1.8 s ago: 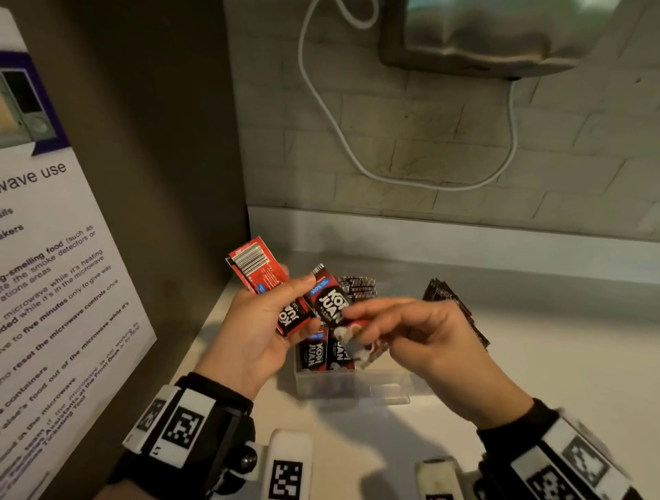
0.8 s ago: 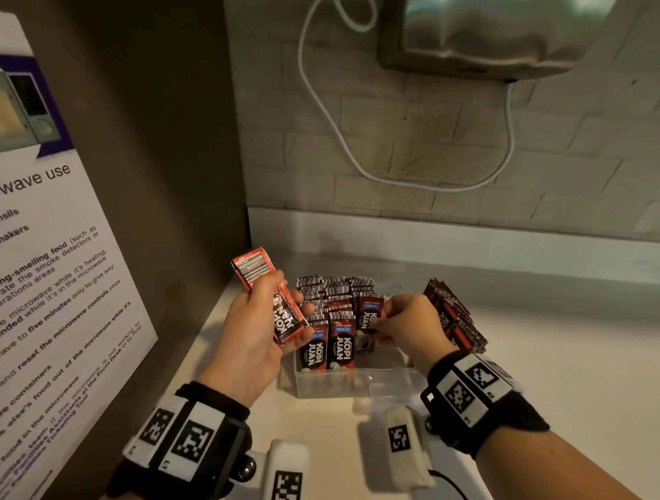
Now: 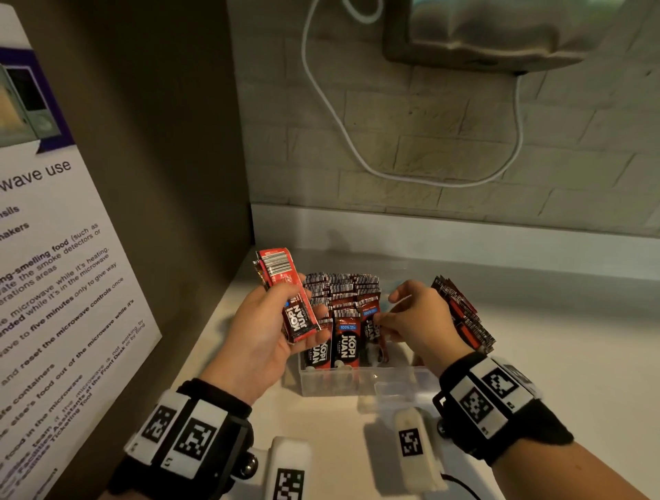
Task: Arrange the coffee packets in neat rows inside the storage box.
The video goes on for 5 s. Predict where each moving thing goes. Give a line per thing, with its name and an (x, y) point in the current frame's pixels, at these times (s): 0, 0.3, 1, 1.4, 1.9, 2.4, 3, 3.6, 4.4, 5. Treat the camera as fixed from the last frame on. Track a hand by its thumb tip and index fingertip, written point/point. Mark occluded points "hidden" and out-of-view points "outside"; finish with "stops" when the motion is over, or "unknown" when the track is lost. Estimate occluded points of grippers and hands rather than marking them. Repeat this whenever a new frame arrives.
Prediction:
small bunch of red coffee packets: (288, 294) (297, 296) (293, 295) (293, 294) (294, 296) (298, 294) (273, 287) (254, 292) stops
Kopi Juan coffee packet: hidden hidden hidden hidden hidden (326, 296) (351, 309) (388, 310) (377, 328) (369, 321)
left hand: (301, 278)/(309, 271) (311, 281)/(316, 277) (306, 281)/(310, 275) (305, 281)/(309, 274) (306, 290)/(310, 276) (331, 296)/(334, 286) (323, 281)/(298, 274) (266, 261)/(281, 275) (268, 266)/(277, 279) (268, 264)/(276, 278)
right hand: (376, 317)/(391, 303) (374, 356)/(382, 332) (354, 336)/(364, 315) (359, 333)/(361, 319) (362, 335)/(377, 308) (373, 286)/(378, 275) (391, 346)/(382, 343) (389, 316)/(385, 310) (379, 332)/(371, 328) (361, 328)/(381, 318)

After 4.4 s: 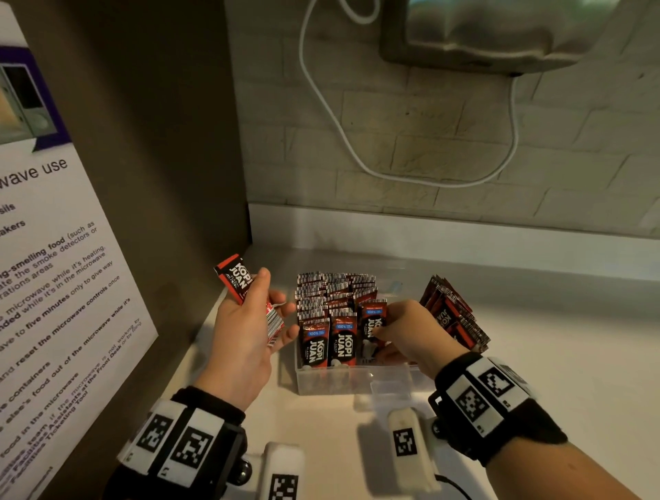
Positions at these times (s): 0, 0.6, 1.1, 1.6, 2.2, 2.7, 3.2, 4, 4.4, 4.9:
small bunch of red coffee packets: (250, 295) (248, 294) (263, 292) (309, 308) (293, 296) (270, 300) (268, 301) (275, 307) (340, 307) (362, 306)
Kopi Juan coffee packet: hidden hidden hidden (346, 310) (370, 279) (376, 314) (368, 327) (366, 327) (367, 336) (367, 336)
left hand: (264, 265)/(274, 278) (265, 263)/(273, 277) (276, 282)/(286, 271) (350, 304)/(350, 301) (346, 312)/(320, 303) (282, 278)/(289, 282) (284, 282)/(287, 289) (282, 277)/(297, 294) (333, 319)/(352, 300) (330, 296)/(329, 281)
right hand: (376, 331)/(368, 327) (357, 327)/(377, 317) (357, 331)/(378, 316) (349, 291)/(352, 280) (365, 297)/(364, 291) (383, 318)/(386, 316) (374, 333)/(381, 326) (372, 336)/(383, 316) (352, 283)/(358, 279) (380, 316)/(379, 303)

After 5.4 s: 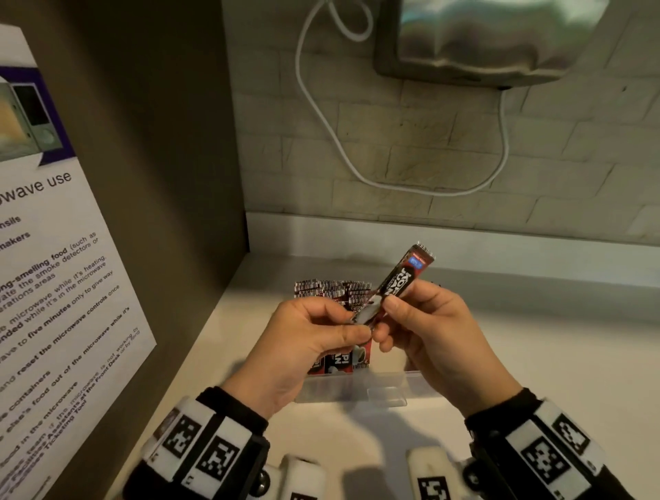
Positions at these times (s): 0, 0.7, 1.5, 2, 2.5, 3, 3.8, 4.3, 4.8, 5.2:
small bunch of red coffee packets: (392, 286) (369, 338) (367, 333) (366, 328) (366, 322) stops
loose pile of dark red coffee packets: (453, 318) (453, 318) (453, 318) (453, 318) (449, 319) (446, 324) (449, 335) stops
handful of red and black coffee packets: hidden hidden hidden hidden hidden hidden (428, 309) (423, 305) (420, 303) (417, 300)
left hand: (368, 340)/(362, 326) (365, 311)/(369, 291) (349, 308)/(366, 296) (439, 340)/(419, 279) (468, 368)/(406, 293) (440, 343)/(415, 310) (433, 322)/(426, 307) (431, 314)/(428, 306) (426, 311)/(425, 303) (429, 309)/(427, 302)
right hand: (385, 303)/(378, 302) (368, 351)/(370, 338) (364, 350)/(378, 335) (446, 274)/(455, 271) (472, 375)/(430, 269) (454, 364)/(421, 290) (441, 333)/(418, 297) (451, 326)/(423, 297) (447, 332)/(426, 297) (443, 335)/(424, 296)

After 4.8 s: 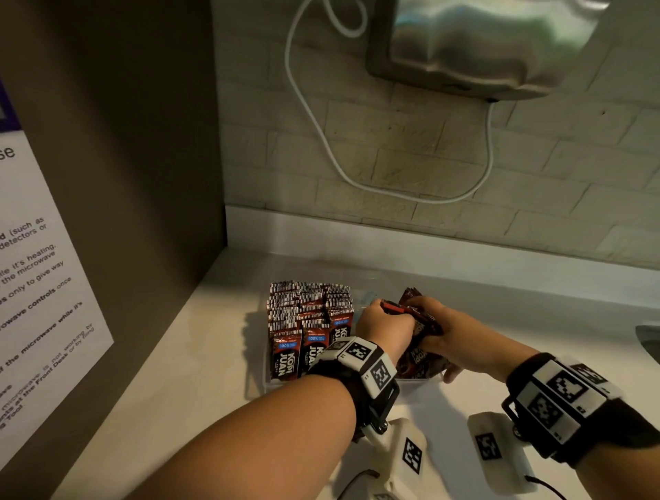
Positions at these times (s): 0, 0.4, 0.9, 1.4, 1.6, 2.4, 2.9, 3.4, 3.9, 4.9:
loose pile of dark red coffee packets: (421, 342) (422, 341) (425, 346) (426, 342) (427, 343) (388, 371) stops
handful of red and black coffee packets: (398, 310) (395, 307) (394, 302) (393, 299) (394, 299) (371, 277) (315, 299) (288, 283) (279, 287) (231, 300)
Kopi Juan coffee packet: hidden hidden hidden hidden hidden hidden (337, 298) (361, 325) (359, 280) (339, 343)
left hand: (403, 318)/(403, 310) (406, 316)/(405, 309) (404, 305)/(399, 298) (403, 299)/(396, 295) (407, 299)/(400, 296) (394, 271)/(381, 272) (344, 284)/(342, 282) (330, 276)/(325, 278) (323, 286)/(315, 277) (261, 276)/(260, 290)
right hand: (423, 341)/(404, 304) (419, 343)/(402, 303) (415, 324)/(427, 317) (428, 320)/(436, 315) (422, 319)/(435, 309) (369, 298)/(359, 287) (328, 308)/(330, 277) (353, 352)/(365, 346) (370, 298)/(360, 260) (350, 338)/(354, 334)

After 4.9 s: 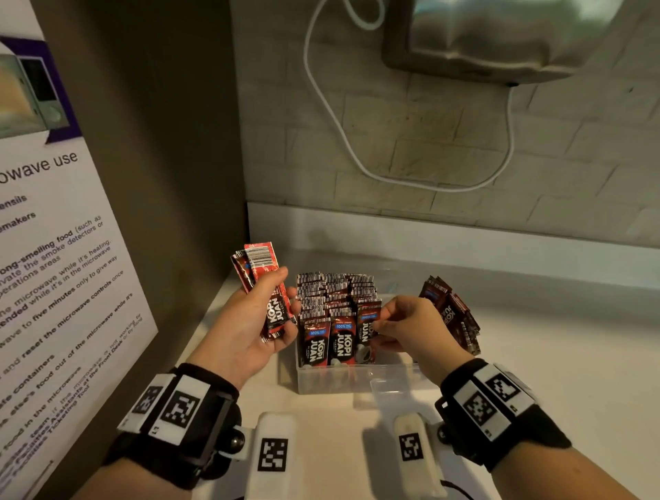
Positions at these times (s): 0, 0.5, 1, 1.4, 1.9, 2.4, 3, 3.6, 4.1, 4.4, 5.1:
handful of red and black coffee packets: (264, 290) (269, 290) (314, 300) (297, 292) (315, 293) (295, 288) (295, 293) (293, 296) (317, 304) (322, 306) (302, 308)
Kopi Juan coffee packet: hidden hidden (336, 306) (375, 290) (372, 315) (384, 326) (374, 337) stops
Kopi Juan coffee packet: hidden hidden hidden hidden hidden hidden hidden hidden (343, 308) (368, 295) (389, 291)
left hand: (291, 267)/(291, 280) (286, 262)/(296, 277) (349, 291)/(351, 291) (339, 294)/(328, 280) (357, 313)/(339, 291) (328, 269)/(323, 277) (327, 276)/(323, 283) (325, 279)/(323, 284) (351, 299)/(352, 293) (363, 315)/(359, 295) (327, 291)/(331, 297)
right hand: (377, 325)/(380, 322) (378, 329)/(385, 321) (370, 271)/(374, 273) (394, 292)/(401, 283) (378, 324)/(379, 302) (389, 328)/(387, 327) (383, 351)/(390, 338) (376, 351)/(387, 329) (375, 281)/(381, 277) (375, 279)/(383, 271) (402, 265)/(394, 262)

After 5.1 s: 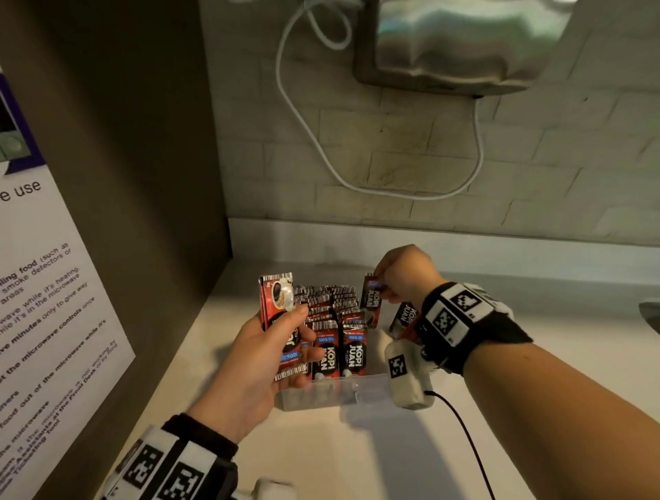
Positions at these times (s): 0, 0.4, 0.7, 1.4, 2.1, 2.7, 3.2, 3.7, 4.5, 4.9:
handful of red and black coffee packets: (283, 324) (282, 326) (281, 326) (280, 311) (298, 315) (283, 321) (288, 323) (290, 324) (288, 329) (288, 323)
Kopi Juan coffee packet: hidden hidden hidden (330, 306) (367, 312) (371, 307) (368, 307) (365, 306) hidden hidden
Kopi Juan coffee packet: hidden hidden hidden hidden hidden hidden hidden hidden (331, 316) (354, 309)
left hand: (307, 305)/(311, 310) (306, 306)/(310, 311) (305, 308)/(311, 313) (329, 328)/(321, 312) (326, 306)/(333, 309) (299, 305)/(306, 303) (304, 308)/(310, 307) (306, 310)/(309, 308) (319, 311)/(328, 315) (343, 340)/(332, 320)
right hand: (383, 274)/(375, 271) (374, 280)/(367, 279) (372, 281)/(366, 281) (357, 283)/(357, 285) (373, 279)/(373, 281) (382, 287)/(376, 286) (378, 289)/(373, 289) (371, 290)/(374, 285) (359, 290)/(356, 283) (374, 284)/(371, 282)

